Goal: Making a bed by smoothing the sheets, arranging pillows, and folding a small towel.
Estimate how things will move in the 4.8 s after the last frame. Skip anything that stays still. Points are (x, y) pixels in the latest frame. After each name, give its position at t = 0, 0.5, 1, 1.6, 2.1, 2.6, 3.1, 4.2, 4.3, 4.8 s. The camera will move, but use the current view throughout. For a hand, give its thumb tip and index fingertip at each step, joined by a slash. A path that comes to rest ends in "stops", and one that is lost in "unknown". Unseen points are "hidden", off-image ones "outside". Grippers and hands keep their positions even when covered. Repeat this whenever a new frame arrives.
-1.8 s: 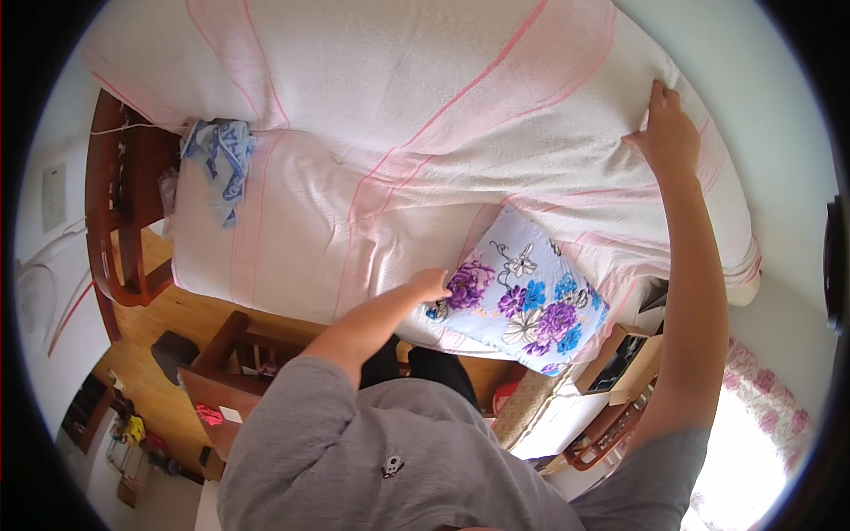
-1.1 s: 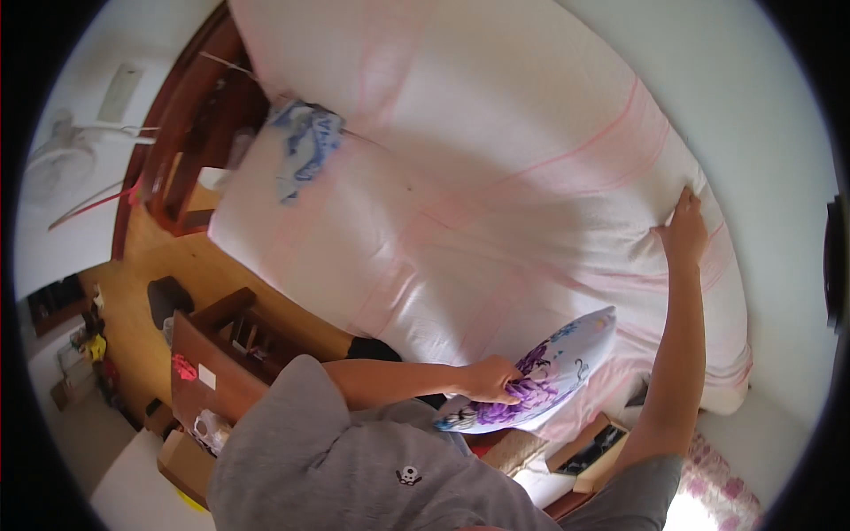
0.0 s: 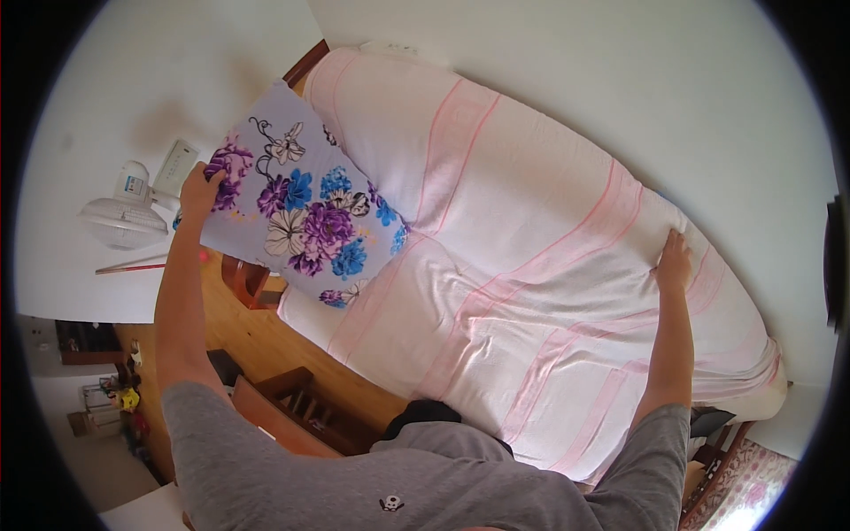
small blue patterned towel: (375, 231) (375, 231) (374, 231) (397, 282) (509, 425) (525, 465) (569, 431) (554, 398) stops
floral pillow: (300, 203) (251, 264) (257, 319) (245, 289) (272, 252) (276, 251) (269, 255) stops
white sheet with pink stripes: (487, 295) (487, 295) (487, 295) (487, 295) (487, 295) (487, 295) (487, 295) (490, 322) stops
left hand: (226, 172)/(211, 170) (139, 309)/(135, 302) (178, 366)/(171, 359) (157, 317)/(152, 313) (173, 238)/(168, 242) (180, 231)/(173, 229) (353, 229)/(357, 203) (519, 128)/(506, 129) (510, 127)/(496, 126) (432, 113)/(425, 111)
right hand: (660, 272)/(677, 230) (589, 243)/(586, 225) (378, 254)/(387, 240) (446, 289)/(433, 290) (546, 476)/(535, 473) (560, 511)/(552, 505) (626, 446)/(628, 441) (698, 260)/(699, 257) (696, 272)/(699, 269) (699, 279)/(700, 279)

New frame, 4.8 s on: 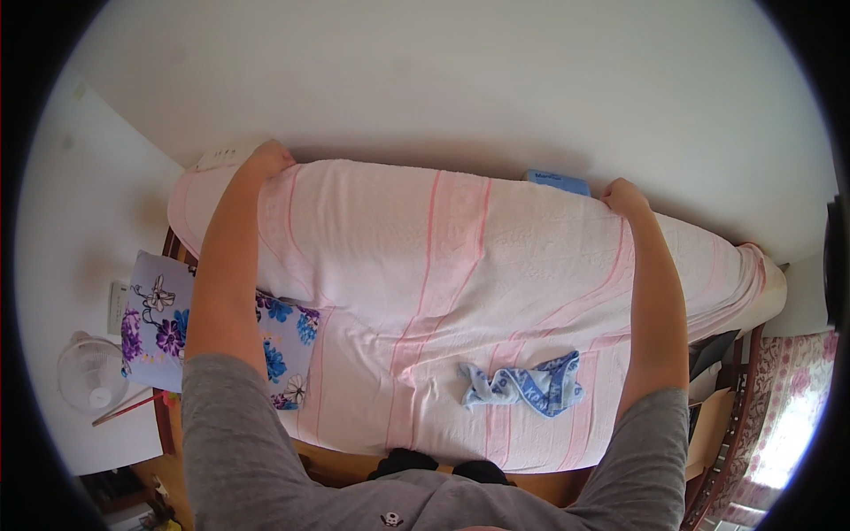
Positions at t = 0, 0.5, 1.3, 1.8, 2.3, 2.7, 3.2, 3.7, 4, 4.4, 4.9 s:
white sheet with pink stripes: (421, 331) (471, 289) stops
open cardboard box: (708, 431) (708, 431) (708, 431) (708, 431) (708, 431) (708, 431) (708, 431) (708, 431) (708, 431) (708, 431) (688, 437)
left hand: (289, 164)/(284, 165) (323, 149)/(321, 150) (384, 423)/(388, 412) (408, 478)/(407, 471) (478, 454)/(475, 453) (542, 452)/(539, 447) (493, 438)/(490, 435) (495, 443)/(494, 439) (502, 451)/(498, 448) (601, 434)/(596, 432) (650, 395)/(648, 386)
right hand: (602, 199)/(605, 199) (610, 200)/(613, 194) (564, 419)/(572, 406) (545, 466)/(547, 460) (602, 474)/(600, 471) (607, 480)/(606, 476) (599, 507)/(599, 503) (612, 484)/(613, 478) (618, 486)/(618, 482) (643, 486)/(640, 487) (654, 468)/(653, 470)

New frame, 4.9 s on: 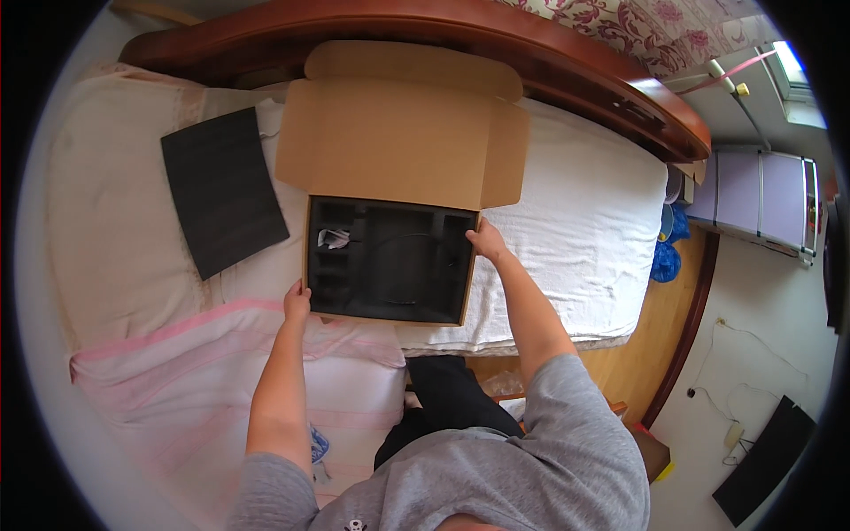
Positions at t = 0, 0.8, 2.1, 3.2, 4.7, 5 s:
white sheet with pink stripes: (219, 418) (219, 418) (219, 418) (219, 418) (242, 456) (241, 460)
open cardboard box: (396, 206) (572, 248) (602, 197) (602, 197) hidden hidden
black foam sheet: (223, 191) (223, 191) (259, 185) (538, 342) hidden hidden
left hand: (310, 289)/(303, 279) (484, 316)/(491, 300) (355, 387)/(359, 382) (325, 439)/(326, 433) (168, 441)/(171, 441) (152, 441)/(156, 443)
right hand: (469, 233)/(481, 215) (624, 297)/(628, 292) (350, 196)/(347, 195) (533, 245)/(540, 225) (96, 366)/(92, 362) (80, 338)/(75, 333)

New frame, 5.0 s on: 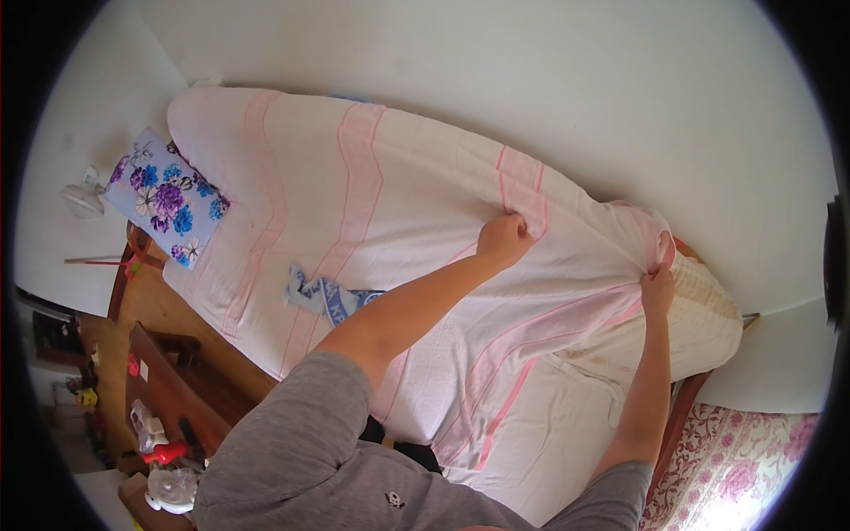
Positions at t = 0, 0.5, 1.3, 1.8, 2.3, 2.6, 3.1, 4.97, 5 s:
white sheet with pink stripes: (392, 263) (384, 251) (403, 273) (406, 272) (412, 271) (420, 275) stops
left hand: (526, 237)/(519, 236) (504, 187)/(501, 181) (459, 145)/(455, 136) (415, 104)/(415, 106) (431, 108)/(421, 117) (430, 108)/(423, 116) stops
right hand: (652, 274)/(657, 266) (597, 212)/(602, 208) (608, 205)/(612, 202) (665, 248)/(667, 255) (693, 251)/(696, 257) (689, 250)/(692, 253) (688, 247)/(691, 247) (675, 232)/(671, 234) (674, 233)/(671, 236)

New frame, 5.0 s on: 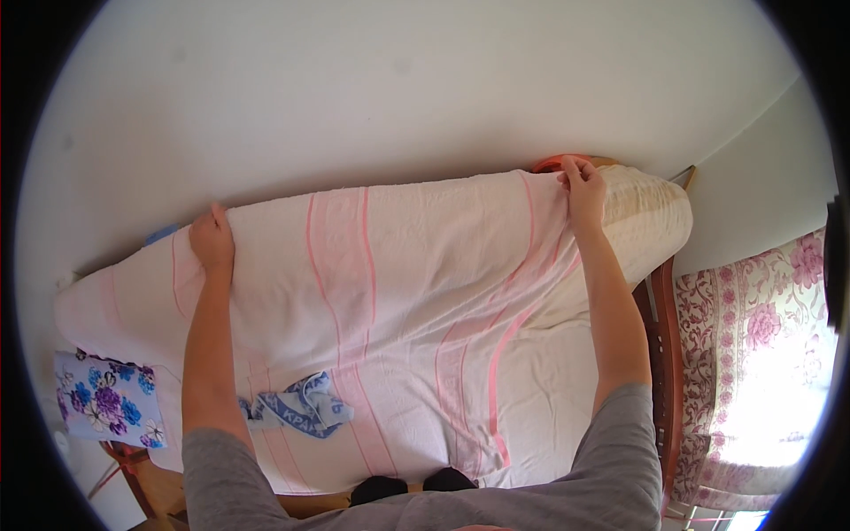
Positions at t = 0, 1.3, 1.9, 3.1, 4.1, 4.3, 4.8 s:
white sheet with pink stripes: (328, 357) (360, 365) (365, 342) (349, 336) (299, 370) (288, 374) (272, 375)
left hand: (218, 205)/(223, 212) (402, 359)/(403, 343) (391, 333)/(380, 331) (325, 336)/(326, 332) (212, 220)/(208, 215) (176, 237)/(174, 233) (165, 225)/(163, 215)
right hand: (567, 160)/(563, 163) (522, 334)/(523, 324) (524, 315)/(518, 311) (418, 313)/(413, 312) (414, 193)/(424, 192) (385, 182)/(396, 175) (319, 186)/(321, 170)

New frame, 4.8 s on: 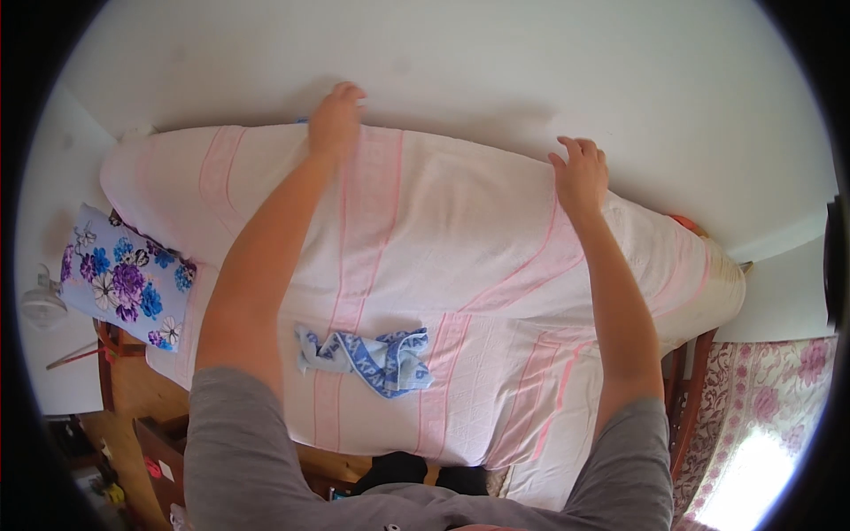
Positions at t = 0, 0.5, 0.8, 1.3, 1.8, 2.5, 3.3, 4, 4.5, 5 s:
white sheet with pink stripes: (422, 312) (416, 312) (418, 313) (405, 308) stops
left hand: (365, 110)/(364, 100) (353, 126)/(350, 117) (282, 125)/(280, 125) (328, 129)/(323, 130) (358, 419)/(358, 413) (367, 495)/(366, 491) (249, 457)/(253, 457) (240, 441)/(242, 437) (177, 415)/(180, 417) (181, 389)/(184, 390)
right hand: (561, 162)/(565, 150) (551, 190)/(560, 166) (552, 187)/(561, 164) (546, 184)/(553, 160) (532, 300)/(538, 278) (499, 435)/(496, 434) (321, 413)/(324, 405) (404, 411)/(405, 415) (241, 405)/(245, 402) (278, 461)/(283, 459)

